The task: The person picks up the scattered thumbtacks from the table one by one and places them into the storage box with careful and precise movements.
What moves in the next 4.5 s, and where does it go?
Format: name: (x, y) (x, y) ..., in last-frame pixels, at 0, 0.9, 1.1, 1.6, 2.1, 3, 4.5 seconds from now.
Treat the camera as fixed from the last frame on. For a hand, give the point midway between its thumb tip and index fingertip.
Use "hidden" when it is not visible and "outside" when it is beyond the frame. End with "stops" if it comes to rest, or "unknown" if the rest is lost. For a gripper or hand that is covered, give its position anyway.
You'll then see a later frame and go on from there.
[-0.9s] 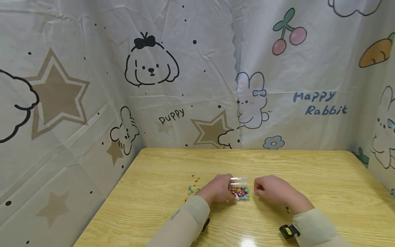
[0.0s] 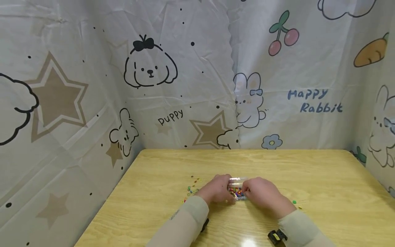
right hand: (239, 191) (282, 194) (285, 195) (286, 196) (263, 192) (238, 192) (294, 201)

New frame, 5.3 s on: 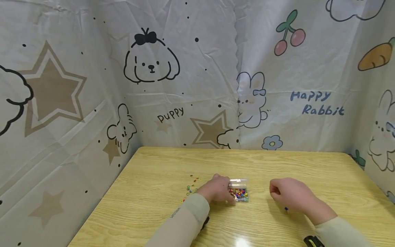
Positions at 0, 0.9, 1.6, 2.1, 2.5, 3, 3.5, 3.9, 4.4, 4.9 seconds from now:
right hand: (266, 192) (242, 192) (269, 193) (280, 203) (282, 202) (258, 192) (242, 191) (241, 191) (269, 194) (284, 208)

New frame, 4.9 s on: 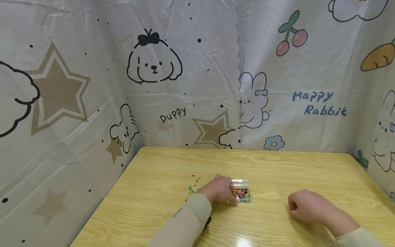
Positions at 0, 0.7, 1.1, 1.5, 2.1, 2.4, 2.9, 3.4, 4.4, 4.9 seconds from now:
left hand: (229, 194) (229, 194) (229, 194) (229, 194) (230, 193) (229, 192) (230, 192) (211, 173) (206, 181) (228, 189)
right hand: (286, 208) (268, 199) (251, 194) (242, 192) (246, 191) (242, 193) stops

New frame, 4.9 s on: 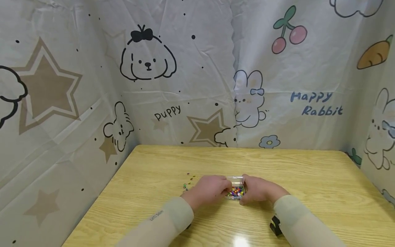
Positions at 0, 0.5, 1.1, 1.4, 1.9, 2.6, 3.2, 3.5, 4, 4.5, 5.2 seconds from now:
left hand: (221, 189) (224, 191) (188, 172) (185, 172) (184, 170) (198, 178) (220, 186) (220, 186) (196, 169) (189, 173) (192, 175)

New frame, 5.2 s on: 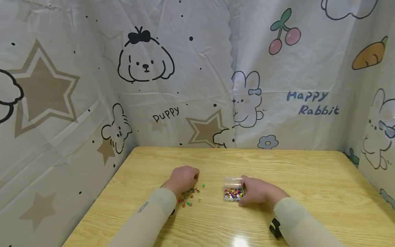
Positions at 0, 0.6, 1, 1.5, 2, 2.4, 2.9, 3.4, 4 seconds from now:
left hand: (191, 177) (220, 189) (223, 191) (224, 194) (198, 171) (192, 175) (197, 176) (219, 188) (226, 193)

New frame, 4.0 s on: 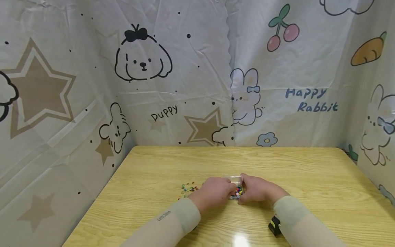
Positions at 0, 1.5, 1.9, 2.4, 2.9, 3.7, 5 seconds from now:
left hand: (226, 191) (201, 182) (208, 184) (221, 190) (223, 191) (220, 190) (188, 176)

